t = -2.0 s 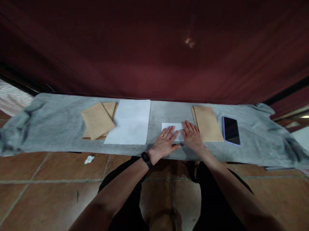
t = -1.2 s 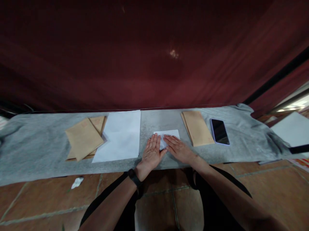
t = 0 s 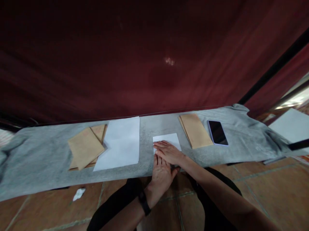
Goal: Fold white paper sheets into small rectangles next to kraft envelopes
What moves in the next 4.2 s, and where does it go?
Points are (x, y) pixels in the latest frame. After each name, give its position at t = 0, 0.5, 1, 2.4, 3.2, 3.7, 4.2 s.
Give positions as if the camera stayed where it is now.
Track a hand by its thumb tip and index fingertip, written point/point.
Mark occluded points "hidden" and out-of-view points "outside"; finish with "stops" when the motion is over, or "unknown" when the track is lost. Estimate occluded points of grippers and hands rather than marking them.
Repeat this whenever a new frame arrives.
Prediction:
left hand: (176, 168)/(167, 154) (177, 169)/(167, 154) (176, 167)/(168, 152) (170, 163)/(162, 148) (173, 165)/(165, 149) (174, 164)/(165, 149) (164, 154)/(162, 145)
right hand: (156, 153)/(153, 149) (155, 146)/(152, 141) (167, 156)/(162, 149) (175, 151)/(175, 139) (172, 154)/(171, 141) stops

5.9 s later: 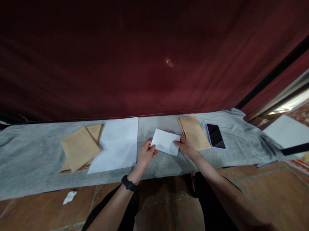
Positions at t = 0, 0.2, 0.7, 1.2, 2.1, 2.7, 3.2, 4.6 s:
small folded white paper: (166, 142) (166, 137) (161, 146) (167, 148) stops
left hand: (157, 145)/(155, 146) (154, 142)/(153, 141) (152, 144)/(151, 138) (154, 147)/(157, 140) (154, 145)/(154, 140) stops

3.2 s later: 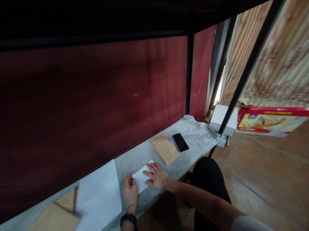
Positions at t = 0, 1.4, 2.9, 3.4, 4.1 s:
left hand: (134, 180)/(132, 175) (133, 181)/(133, 175) (147, 180)/(143, 173) (143, 188)/(139, 178) (142, 188)/(137, 179)
right hand: (146, 184)/(144, 173) (148, 183)/(144, 174) (151, 175)/(149, 167) (146, 182)/(142, 175) (151, 180)/(149, 169)

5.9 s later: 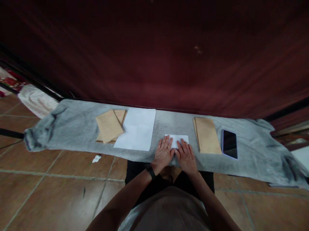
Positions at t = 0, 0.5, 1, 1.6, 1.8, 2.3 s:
left hand: (173, 150)/(172, 139) (168, 152)/(167, 140) (171, 154)/(170, 143) (168, 146)/(167, 137) (167, 146)/(167, 137) unknown
right hand: (177, 152)/(178, 142) (178, 151)/(180, 141) (178, 151)/(180, 141) (181, 152)/(186, 143) stops

